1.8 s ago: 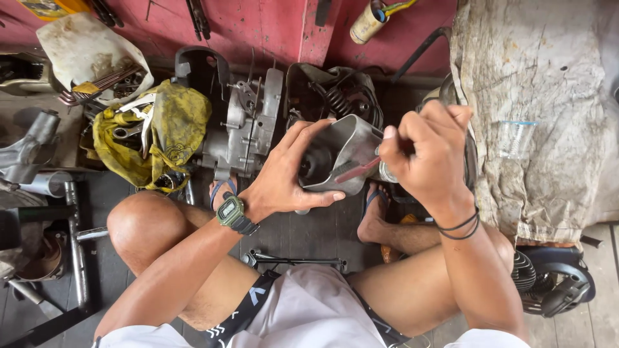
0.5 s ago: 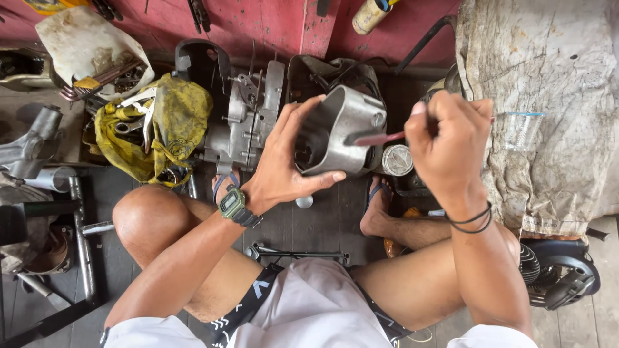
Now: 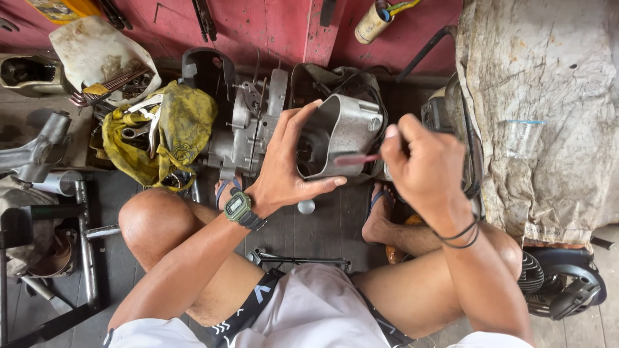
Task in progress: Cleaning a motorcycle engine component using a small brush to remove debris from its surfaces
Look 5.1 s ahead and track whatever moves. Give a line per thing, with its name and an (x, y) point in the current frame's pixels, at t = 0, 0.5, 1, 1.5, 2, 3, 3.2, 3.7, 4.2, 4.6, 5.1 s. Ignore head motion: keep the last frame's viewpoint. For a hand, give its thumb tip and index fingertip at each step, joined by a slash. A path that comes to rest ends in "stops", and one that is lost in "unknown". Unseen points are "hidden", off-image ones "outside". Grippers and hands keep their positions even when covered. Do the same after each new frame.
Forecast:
gray cast metal engine housing: (338, 138) (335, 137) (333, 129) (336, 131) (334, 131) (331, 122) (332, 124) (348, 145) (349, 150) (350, 154) (353, 156)
small red-handled wire brush: (392, 156) (395, 151) (405, 142) (389, 149) (395, 142) (385, 147) (406, 135) (414, 144) (416, 152) (412, 154) (414, 147)
left hand: (346, 181)/(317, 99) (346, 179)/(311, 98) (343, 164)/(311, 93) (346, 168)/(314, 95) (347, 170)/(309, 91) (340, 160)/(306, 89) (339, 163)/(308, 90) (347, 187)/(338, 107) (347, 189)/(338, 116) (347, 194)/(341, 120) (350, 197)/(344, 122)
right hand: (396, 127)/(399, 154) (397, 126)/(405, 147) (413, 113)/(422, 142) (394, 120)/(398, 147) (404, 115)/(400, 141) (393, 117)/(394, 146) (410, 107)/(414, 128) (407, 115)/(429, 129) (405, 124)/(426, 143) (402, 126)/(420, 141) (410, 116)/(433, 135)

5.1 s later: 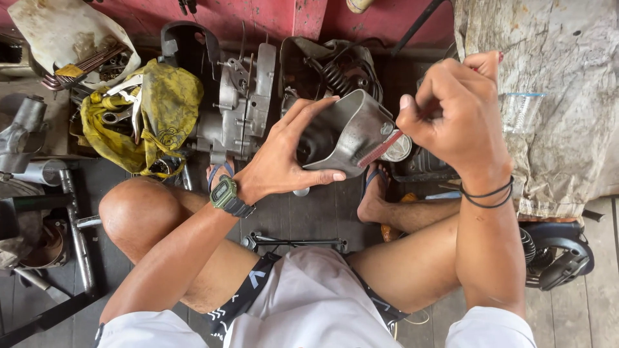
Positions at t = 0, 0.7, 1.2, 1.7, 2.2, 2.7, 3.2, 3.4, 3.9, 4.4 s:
gray cast metal engine housing: (346, 136) (342, 142) (341, 144) (342, 142) (345, 141) (344, 143) (344, 146) stops
small red-handled wire brush: (411, 124) (395, 134) (392, 136) (395, 128) (399, 124) (402, 123) (403, 123) (408, 123) (424, 116) (434, 106)
right hand: (406, 91)/(431, 110) (384, 106)/(404, 119) (381, 107)/(403, 122) (385, 101)/(404, 112) (397, 92)/(416, 110) (399, 93)/(416, 109) (396, 96)/(414, 111) (403, 93)/(422, 112) (418, 86)/(436, 110) (434, 74)/(453, 96)

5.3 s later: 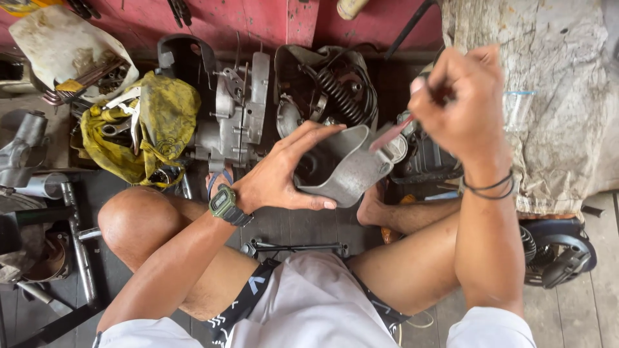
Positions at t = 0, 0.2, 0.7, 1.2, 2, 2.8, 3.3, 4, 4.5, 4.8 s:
gray cast metal engine housing: (341, 167) (342, 170) (341, 181) (337, 184) (340, 174) (340, 172) (338, 167) (337, 153) (320, 127) (300, 129)
small red-handled wire brush: (422, 109) (420, 112) (392, 131) (385, 128) (422, 126) (411, 127) (402, 131) (417, 113) (383, 123) (367, 124)
left hand: (335, 207)/(342, 127) (334, 211)/(342, 130) (328, 223)/(343, 139) (325, 230)/(339, 142) (331, 216)/(341, 133) (334, 211)/(342, 132) (335, 208)/(340, 130) (335, 195)/(332, 117) (325, 162)/(310, 95) (309, 157)/(293, 95)
right hand: (412, 82)/(434, 99) (408, 83)/(433, 104) (380, 103)/(402, 115) (369, 105)/(388, 114) (418, 90)/(442, 110) (401, 101)/(420, 115) (397, 102)/(418, 120) (414, 79)/(433, 102) (377, 105)/(391, 103) (371, 135)/(362, 108)

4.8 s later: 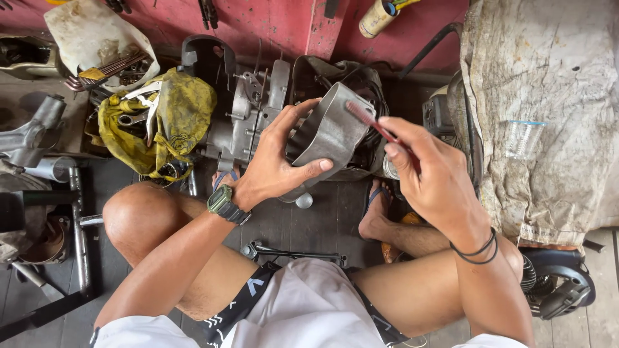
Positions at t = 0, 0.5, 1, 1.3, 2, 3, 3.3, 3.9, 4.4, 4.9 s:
gray cast metal engine housing: (324, 135) (320, 137) (322, 136) (323, 137) (323, 137) (321, 137) (319, 135) (315, 134) (326, 174) (329, 187)
small red-handled wire brush: (390, 137) (377, 149) (378, 151) (376, 158) (376, 163) (389, 152) (391, 145) (381, 149) (403, 150) (407, 136)
left hand: (331, 163)/(319, 102) (323, 166)/(314, 104) (323, 167)/(316, 101) (326, 169)/(318, 101) (324, 169)/(319, 101) (323, 166)/(317, 100) (320, 163)/(315, 99) (305, 141)/(313, 103) (331, 145)/(331, 152) (328, 160)/(337, 183)
right hand: (393, 148)/(387, 121) (377, 158)/(367, 139) (378, 161)/(366, 141) (377, 169)/(366, 149) (382, 173)/(367, 154) (391, 165)/(379, 145) (396, 156)/(386, 137) (383, 160)/(373, 138) (389, 134)/(402, 143) (389, 121)/(409, 131)

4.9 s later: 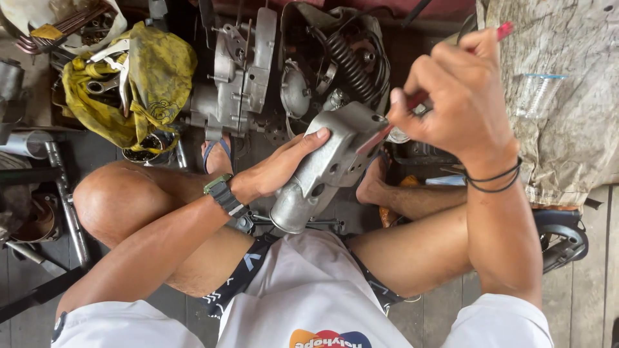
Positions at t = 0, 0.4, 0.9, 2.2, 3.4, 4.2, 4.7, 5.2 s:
gray cast metal engine housing: (327, 160) (324, 154) (327, 149) (323, 137) (327, 136) (339, 115) (340, 132) (318, 156)
small red-handled wire brush: (416, 102) (400, 113) (406, 100) (386, 123) (394, 118) (420, 116) (453, 119) (436, 129)
left hand: (325, 131)/(336, 155) (324, 125)/(332, 150) (325, 118)/(330, 147) (310, 102)/(338, 120) (318, 102)/(344, 124) (308, 82)/(357, 96) (298, 103)/(349, 87) (256, 122)/(326, 113)
right hand: (396, 84)/(419, 95) (380, 103)/(397, 106) (384, 82)/(410, 96) (360, 105)/(386, 114) (369, 99)/(393, 110) (396, 86)/(425, 104) (447, 83)/(470, 117) unknown

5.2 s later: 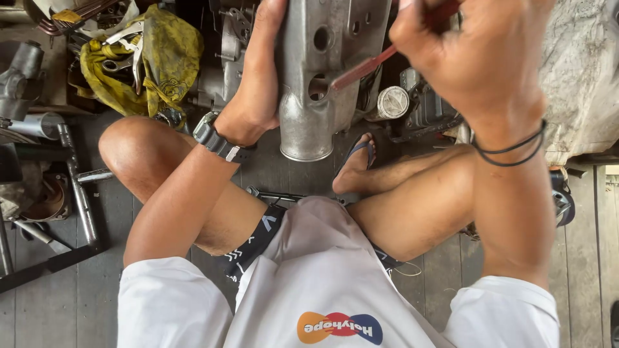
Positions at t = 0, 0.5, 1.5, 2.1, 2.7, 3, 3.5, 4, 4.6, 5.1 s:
gray cast metal engine housing: (325, 41) (323, 36) (291, 48) (289, 37) (300, 33) (300, 31) (289, 32) (287, 33) (294, 38) (296, 39)
small red-handled wire brush: (420, 34) (405, 37) (372, 12) (361, 4) outside outside outside outside (361, 7) outside
left hand: outside/(331, 5) outside (239, 24)/(306, 26) (239, 16)/(309, 27) (247, 4)/(316, 10) (244, 2)/(315, 9) (232, 4)/(305, 10) (229, 3)/(304, 7) (240, 11)/(309, 20) (242, 13)/(311, 22)

